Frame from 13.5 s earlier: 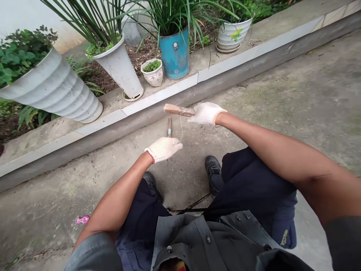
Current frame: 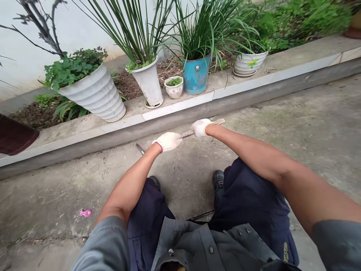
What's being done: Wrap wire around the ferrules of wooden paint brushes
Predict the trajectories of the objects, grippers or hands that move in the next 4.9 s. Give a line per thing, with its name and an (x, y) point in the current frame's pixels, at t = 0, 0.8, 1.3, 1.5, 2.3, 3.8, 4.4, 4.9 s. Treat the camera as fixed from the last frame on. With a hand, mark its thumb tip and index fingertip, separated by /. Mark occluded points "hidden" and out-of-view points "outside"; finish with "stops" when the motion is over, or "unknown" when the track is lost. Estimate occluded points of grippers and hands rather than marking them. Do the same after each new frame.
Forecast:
large wooden brush handle wrapped with wire: (190, 132) (191, 137) (183, 135) (187, 150) (185, 127) hidden (184, 151) (179, 124)
left hand: (182, 140)/(178, 144) (182, 141)/(178, 147) (182, 139)/(180, 145) (176, 142)/(171, 147) (182, 143)/(178, 148) (180, 139)/(175, 145) (172, 138)/(169, 144) (175, 143)/(170, 148)
right hand: (199, 137)/(197, 134) (201, 141)/(198, 138) (191, 139)/(192, 137) (199, 150)/(198, 149) (193, 136)/(195, 133) unknown

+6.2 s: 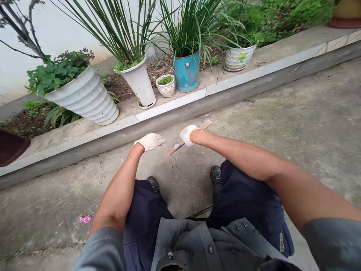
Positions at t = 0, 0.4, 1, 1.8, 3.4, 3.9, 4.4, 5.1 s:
large wooden brush handle wrapped with wire: (180, 144) (168, 118) (173, 134) (173, 147) (151, 134) (152, 135) (164, 109) (176, 115)
small wooden brush handle wrapped with wire: (123, 172) (123, 172) (123, 172) (123, 172) (123, 172) (132, 163) (137, 157) (174, 144)
left hand: (164, 142)/(161, 147) (164, 143)/(160, 148) (162, 147)/(158, 152) (162, 153)/(158, 155) unknown
right hand: (189, 145)/(186, 143) (173, 130)/(175, 127) (182, 141)/(180, 137) (180, 149)/(178, 145) (158, 144)/(162, 140) (159, 143)/(163, 139) (165, 122)/(171, 119) (183, 123)/(186, 119)

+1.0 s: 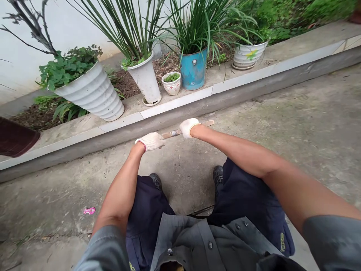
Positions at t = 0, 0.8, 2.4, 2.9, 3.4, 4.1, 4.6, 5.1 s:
large wooden brush handle wrapped with wire: (177, 132) (176, 144) (156, 130) (156, 131) (169, 106) (181, 112) (186, 116) (186, 121)
small wooden brush handle wrapped with wire: hidden hidden (126, 212) (135, 175) (140, 153) (162, 129) stops
right hand: (186, 139)/(184, 135) (184, 146)/(182, 143) (162, 140)/(166, 137) (163, 139)/(167, 136) (170, 118)/(176, 116) (188, 120)/(191, 116) (196, 120)/(196, 120) (195, 130)/(197, 127)

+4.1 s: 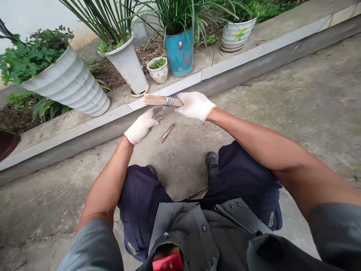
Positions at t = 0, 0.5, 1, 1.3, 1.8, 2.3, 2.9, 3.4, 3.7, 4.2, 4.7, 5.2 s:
large wooden brush handle wrapped with wire: (168, 101) (174, 105) (173, 110) (183, 140) (178, 111) (183, 140) (178, 126) (180, 127) (175, 111) (185, 138) (179, 131) (183, 124)
left hand: (158, 122)/(163, 107) (171, 120)/(174, 120) (174, 131)/(175, 134) (170, 132)/(164, 136) (174, 130)/(174, 136) (168, 131)/(164, 137) (175, 133)/(174, 139) (177, 136)/(173, 140) (173, 129)/(173, 133) (175, 135)/(171, 140) stops
right hand: (176, 109)/(178, 104) (183, 109)/(184, 108) (183, 119)/(185, 115) (198, 140)/(196, 139) (186, 120)/(190, 118) (196, 141)/(193, 141) (185, 133)/(189, 129) (190, 131)/(189, 128) (181, 122)/(186, 120) (197, 138)/(196, 137) (189, 136)/(191, 133) (192, 129)/(193, 128)

